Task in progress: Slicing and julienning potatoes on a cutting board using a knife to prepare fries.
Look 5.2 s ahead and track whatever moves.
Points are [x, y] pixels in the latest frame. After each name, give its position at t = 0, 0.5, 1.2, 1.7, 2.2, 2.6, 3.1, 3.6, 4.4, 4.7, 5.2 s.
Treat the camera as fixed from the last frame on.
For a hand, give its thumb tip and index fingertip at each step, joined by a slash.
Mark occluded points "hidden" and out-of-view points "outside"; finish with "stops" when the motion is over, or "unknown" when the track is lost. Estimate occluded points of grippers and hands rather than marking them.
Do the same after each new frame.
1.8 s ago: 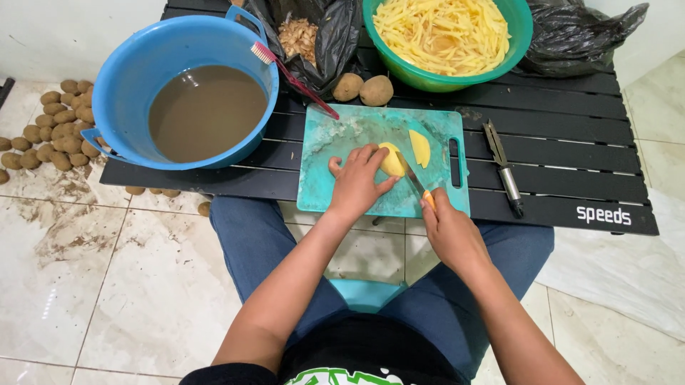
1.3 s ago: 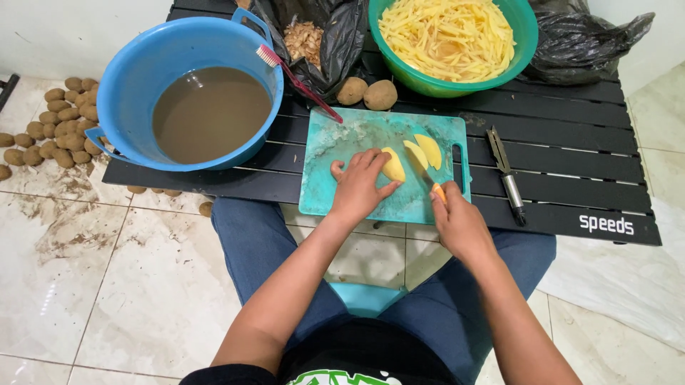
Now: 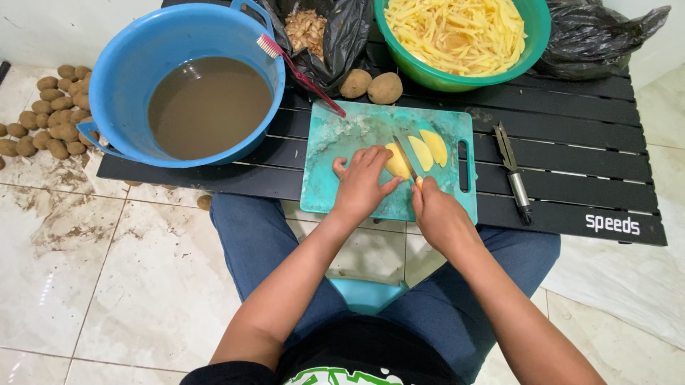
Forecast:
orange-handled knife: [413, 172] [410, 169] [420, 184] [438, 216] [429, 199] [422, 175] [415, 174] [412, 173] [416, 189] [431, 214] [429, 179]
potato slice: hidden hidden [408, 162] [408, 162] [408, 162] [421, 153] [427, 151] stops
potato slice: hidden hidden hidden hidden hidden hidden hidden hidden [403, 156] [403, 156] [415, 149]
right hand: [414, 190]/[422, 198] [410, 188]/[417, 190] [424, 203]/[431, 204] [448, 241]/[453, 242] [431, 218]/[437, 220] [422, 193]/[427, 199] [417, 190]/[423, 198] [415, 191]/[421, 199] [416, 206]/[424, 211] [434, 232]/[441, 233] [430, 197]/[437, 203]

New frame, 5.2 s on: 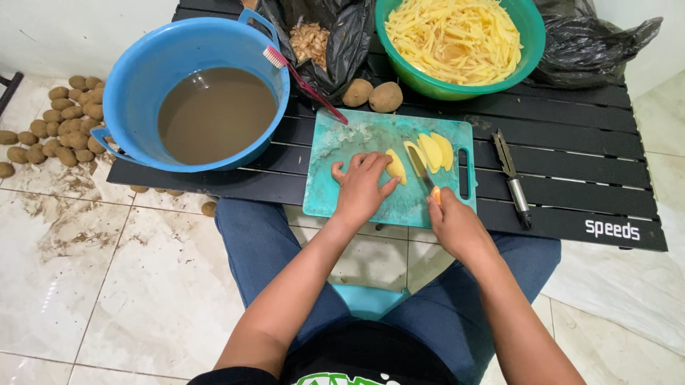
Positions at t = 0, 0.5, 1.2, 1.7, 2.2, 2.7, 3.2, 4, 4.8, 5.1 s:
orange-handled knife: [429, 184] [413, 181] [404, 174] [411, 186] [423, 217] [438, 199] [417, 188] [439, 184] [408, 195] [405, 198]
peeled potato chunk: [394, 167] [394, 166] [392, 166] [394, 168] [394, 171] [396, 169] [397, 169] [392, 177] [397, 181] [397, 184]
potato slice: [415, 155] [417, 159] [417, 159] [417, 159] [417, 159] [423, 157] [428, 161] stops
potato slice: hidden hidden hidden [401, 166] [401, 166] [417, 161] [421, 164] stops
left hand: [397, 180]/[390, 164] [396, 179]/[389, 164] [393, 179]/[389, 165] [395, 181]/[390, 165] [396, 185]/[392, 168] [396, 184]/[390, 169] [396, 182]/[389, 171] [398, 172]/[391, 166] [397, 177]/[392, 184] [399, 178]/[392, 186]
right hand: [429, 201]/[436, 207] [415, 200]/[421, 208] [404, 188]/[410, 192] [412, 202]/[418, 206] [424, 235]/[433, 243] [440, 220]/[442, 228] [419, 204]/[428, 213] [434, 205]/[437, 216] [415, 214]/[418, 210] [409, 214]/[413, 218]

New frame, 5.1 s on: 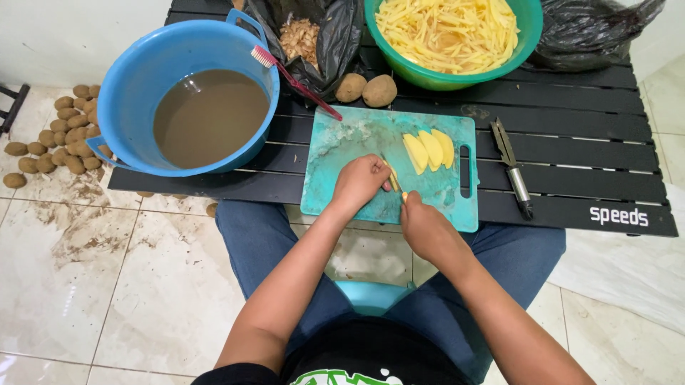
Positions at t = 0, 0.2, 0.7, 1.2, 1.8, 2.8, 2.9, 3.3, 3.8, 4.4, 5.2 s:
orange-handled knife: [400, 190] [400, 187] [411, 199] [427, 228] [428, 199] [406, 172] [406, 171] [406, 175] [437, 207] [405, 172] [439, 207]
small potato slice: hidden hidden hidden [401, 177] [414, 164] hidden hidden hidden [421, 167] stops
left hand: [393, 171]/[387, 179] [395, 173]/[386, 180] [399, 182]/[391, 187] [393, 185]/[382, 192] [379, 201]/[381, 176] [390, 185]/[382, 170] [390, 185]/[382, 170] [389, 185]/[382, 169] [389, 184]/[381, 169] [383, 180]/[380, 171] [383, 179]/[381, 173]
right hand: [405, 207]/[410, 210] [402, 206]/[409, 209] [411, 218]/[418, 221] [430, 247]/[433, 260] [432, 216]/[432, 214] [409, 183]/[408, 176] [409, 180]/[409, 178] [415, 182]/[408, 178] [447, 219]/[442, 209] [413, 182]/[408, 174] [452, 216]/[448, 206]

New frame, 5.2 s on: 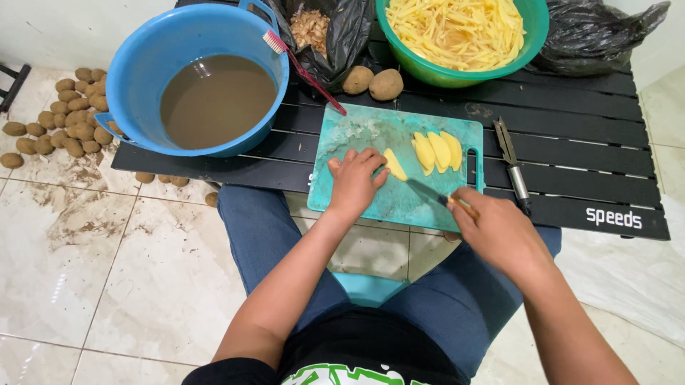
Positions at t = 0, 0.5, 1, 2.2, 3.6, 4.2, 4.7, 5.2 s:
orange-handled knife: [442, 199] [409, 169] [428, 194] [419, 189] [430, 187] [440, 179] [450, 177] [452, 176]
peeled potato chunk: [394, 165] [395, 167] [394, 164] [393, 163] [391, 163] [449, 19] hidden hidden
left hand: [387, 172]/[385, 166] [387, 170]/[384, 165] [389, 170]/[384, 166] [386, 172]/[382, 168] [394, 155]/[386, 144] [465, 14]/[435, 23] [455, 16]/[449, 29] [462, 46]/[456, 17]
right hand: [455, 208]/[450, 199] [416, 181]/[412, 172] [438, 207]/[433, 192] [425, 201]/[423, 187] [438, 189]/[431, 181] [447, 183]/[440, 182] [459, 183]/[447, 179] [463, 185]/[452, 179]

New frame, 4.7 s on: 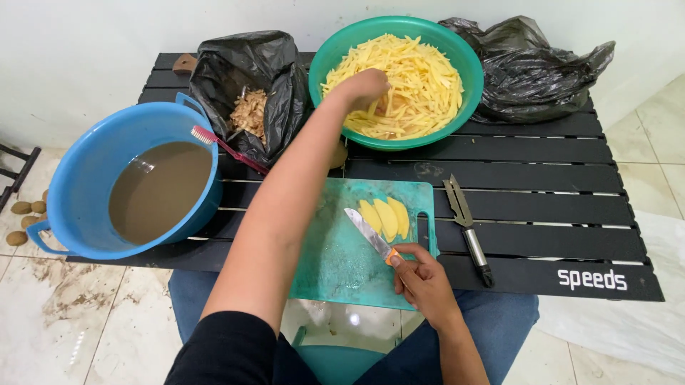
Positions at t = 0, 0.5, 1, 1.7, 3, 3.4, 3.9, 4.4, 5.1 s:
orange-handled knife: [387, 253] [391, 251] [393, 252] [406, 244] [373, 273] [381, 261] [351, 246] [338, 245] [356, 289]
potato slice: [365, 217] [365, 217] [365, 217] [365, 217] [317, 220] [336, 243] [341, 240] stops
small potato slice: [360, 240] [360, 240] [360, 240] [360, 240] [360, 240] [359, 250] hidden hidden [341, 260]
left hand: [385, 84]/[383, 96] [395, 113]/[387, 85] [386, 92]/[390, 87] [375, 123]/[381, 115] [310, 226]/[312, 221] [331, 257]/[330, 254] [334, 258]/[332, 244] stops
right hand: [395, 260]/[387, 255] [402, 262]/[393, 253] [402, 262]/[394, 253] [411, 253]/[409, 251] [378, 288]/[377, 274] [385, 273]/[389, 262] [354, 255]/[353, 241] [343, 253]/[340, 244] [364, 308]/[365, 284]

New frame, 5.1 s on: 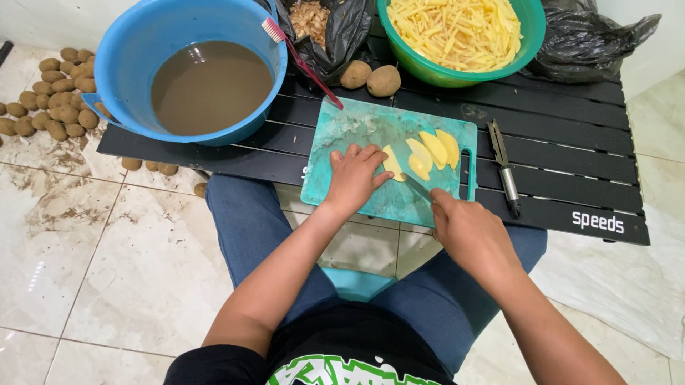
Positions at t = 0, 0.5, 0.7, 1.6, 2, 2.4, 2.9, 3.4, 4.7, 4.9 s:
orange-handled knife: [427, 195] [423, 162] [409, 160] [429, 200] [427, 174] [404, 164] [419, 195] [424, 182] [427, 208] [459, 206]
right hand: [438, 209]/[432, 193] [429, 176]/[425, 164] [416, 169]/[411, 160] [438, 213]/[434, 197] [435, 187]/[429, 175] [411, 174]/[406, 171] [428, 208]/[421, 198] [430, 196]/[425, 184] [436, 220]/[430, 208] [467, 213]/[461, 209]

